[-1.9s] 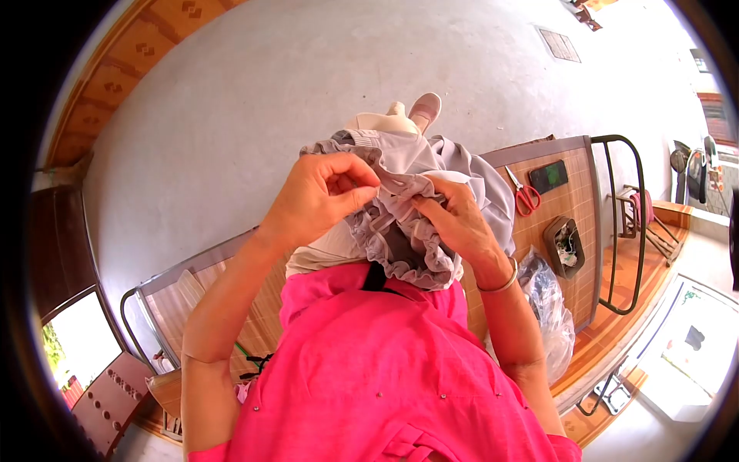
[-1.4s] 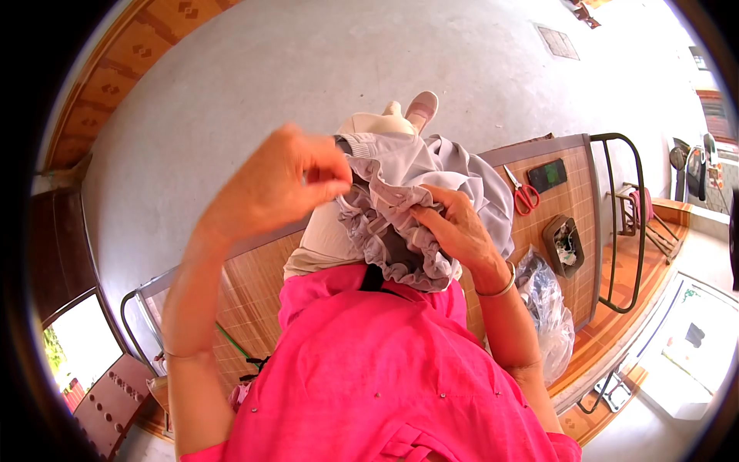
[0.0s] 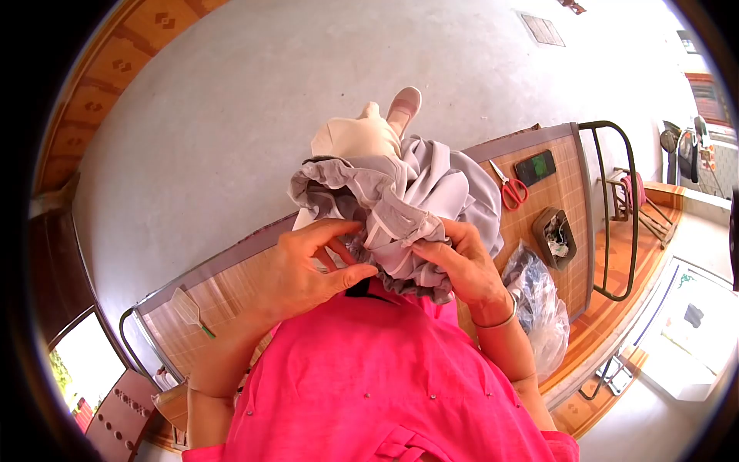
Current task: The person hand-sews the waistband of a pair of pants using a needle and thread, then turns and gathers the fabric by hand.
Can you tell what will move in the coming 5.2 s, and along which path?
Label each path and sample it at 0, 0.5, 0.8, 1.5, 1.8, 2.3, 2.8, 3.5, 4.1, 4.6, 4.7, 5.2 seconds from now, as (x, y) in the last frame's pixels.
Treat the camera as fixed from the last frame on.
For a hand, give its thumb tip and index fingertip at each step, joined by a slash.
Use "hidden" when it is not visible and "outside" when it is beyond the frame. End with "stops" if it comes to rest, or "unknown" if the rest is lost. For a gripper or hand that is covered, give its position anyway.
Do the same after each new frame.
light gray pants: (404, 210) (404, 217) (402, 218) (392, 219) (390, 217) (384, 217) (393, 225) (401, 215) (414, 214) stops
sewing needle with thread: hidden hidden hidden hidden hidden hidden (379, 175) (482, 143) (405, 248) (401, 254) stops
left hand: (369, 270)/(359, 233) (368, 266)/(370, 229) (377, 270)/(381, 237) (338, 261)/(324, 250) (336, 247)/(330, 238) (352, 256)/(341, 248) (357, 261)/(346, 258) (347, 255)/(338, 251) (363, 259)/(356, 249) (360, 261)/(359, 255) (356, 263)/(357, 256) (353, 265)/(360, 257)
right hand: (417, 242)/(398, 236) (425, 248)/(407, 241) (415, 247)/(396, 238) (379, 252)/(361, 240) (375, 237)/(359, 231) (417, 173)/(380, 213) (397, 173)/(381, 179) (516, 154)/(488, 142) (433, 251)/(424, 246) (432, 257)/(421, 252) stops

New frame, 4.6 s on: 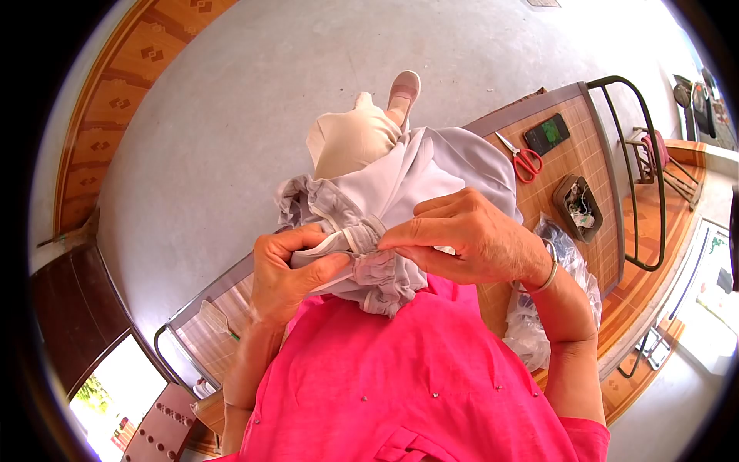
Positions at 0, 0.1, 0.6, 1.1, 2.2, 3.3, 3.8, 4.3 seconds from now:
sewing needle with thread: (375, 248) (374, 249) (370, 251) (366, 257) (357, 277) hidden (371, 425) (378, 311)
left hand: (339, 259)/(339, 253) (336, 261)/(338, 255) (332, 264)/(340, 255) (337, 263)/(344, 256) (348, 276)/(343, 279) (331, 247)/(333, 249) (331, 253)/(337, 248) (335, 263)/(335, 248)
right hand: (411, 248)/(395, 244) (409, 248)/(394, 246) (407, 252)/(390, 248) (393, 254)/(380, 245) (369, 280)/(380, 252) (329, 309)/(324, 297) (400, 413)/(382, 400) (406, 305)/(393, 297)

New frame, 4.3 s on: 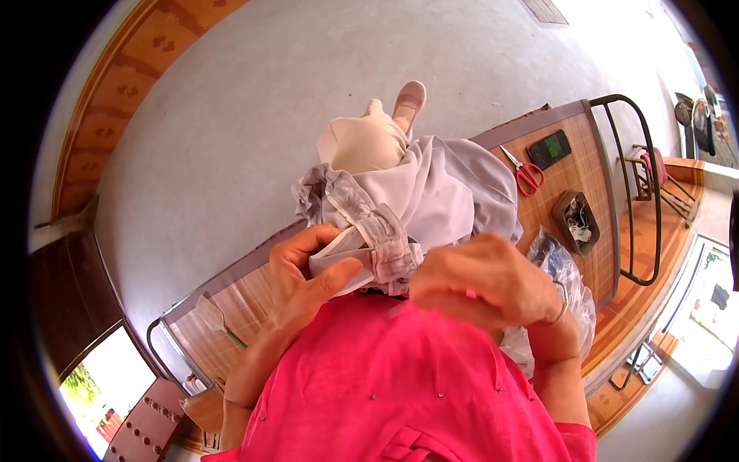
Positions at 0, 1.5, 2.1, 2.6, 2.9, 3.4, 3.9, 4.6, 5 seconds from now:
sewing needle with thread: (400, 307) (380, 250) (379, 253) (381, 252) (381, 253) (380, 256) (379, 259) (377, 266) (378, 268)
left hand: (352, 262)/(351, 248) (350, 264)/(351, 263) (350, 265)/(356, 260) (347, 269)/(357, 259) (351, 267)/(358, 263) (350, 270)/(358, 264) (350, 272)/(360, 265) (348, 274)/(358, 270) (351, 276)/(361, 271)
right hand: (426, 303)/(415, 294) (417, 257)/(393, 245) (417, 256)/(396, 247) (418, 258)/(395, 249) (416, 257)/(396, 249) (412, 256)/(393, 250) (405, 260)/(395, 254) (397, 264)/(389, 259) (396, 266)/(388, 261)

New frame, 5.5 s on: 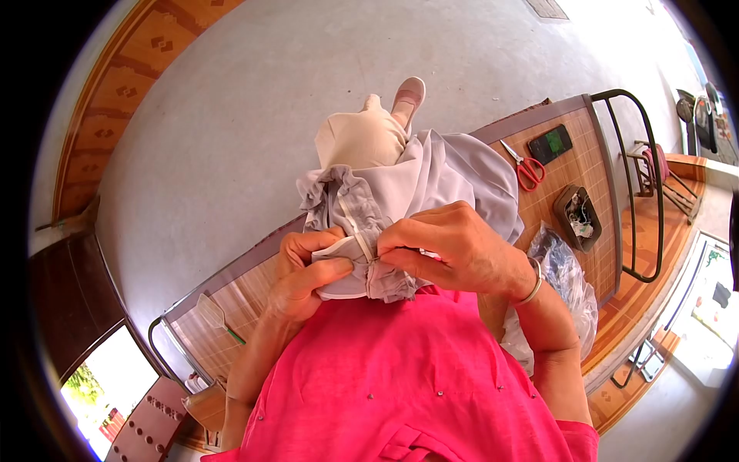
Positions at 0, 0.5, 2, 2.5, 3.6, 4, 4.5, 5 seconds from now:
sewing needle with thread: (376, 258) (375, 256) (377, 261) (382, 271) (390, 273) (383, 267) (375, 272) (384, 282)
left hand: (343, 265)/(352, 263) (346, 263)/(357, 261) (351, 265)/(355, 263) (356, 277)/(361, 266) (362, 280)/(366, 274) (358, 273)/(361, 268) (358, 271)/(362, 266) (361, 281)/(364, 270)
right hand: (394, 258)/(392, 251) (399, 255)/(385, 249) (393, 262)/(387, 254) (399, 278)/(398, 262) (411, 284)/(415, 270) (409, 275)/(404, 261) (382, 279)/(405, 250) (403, 287)/(415, 277)

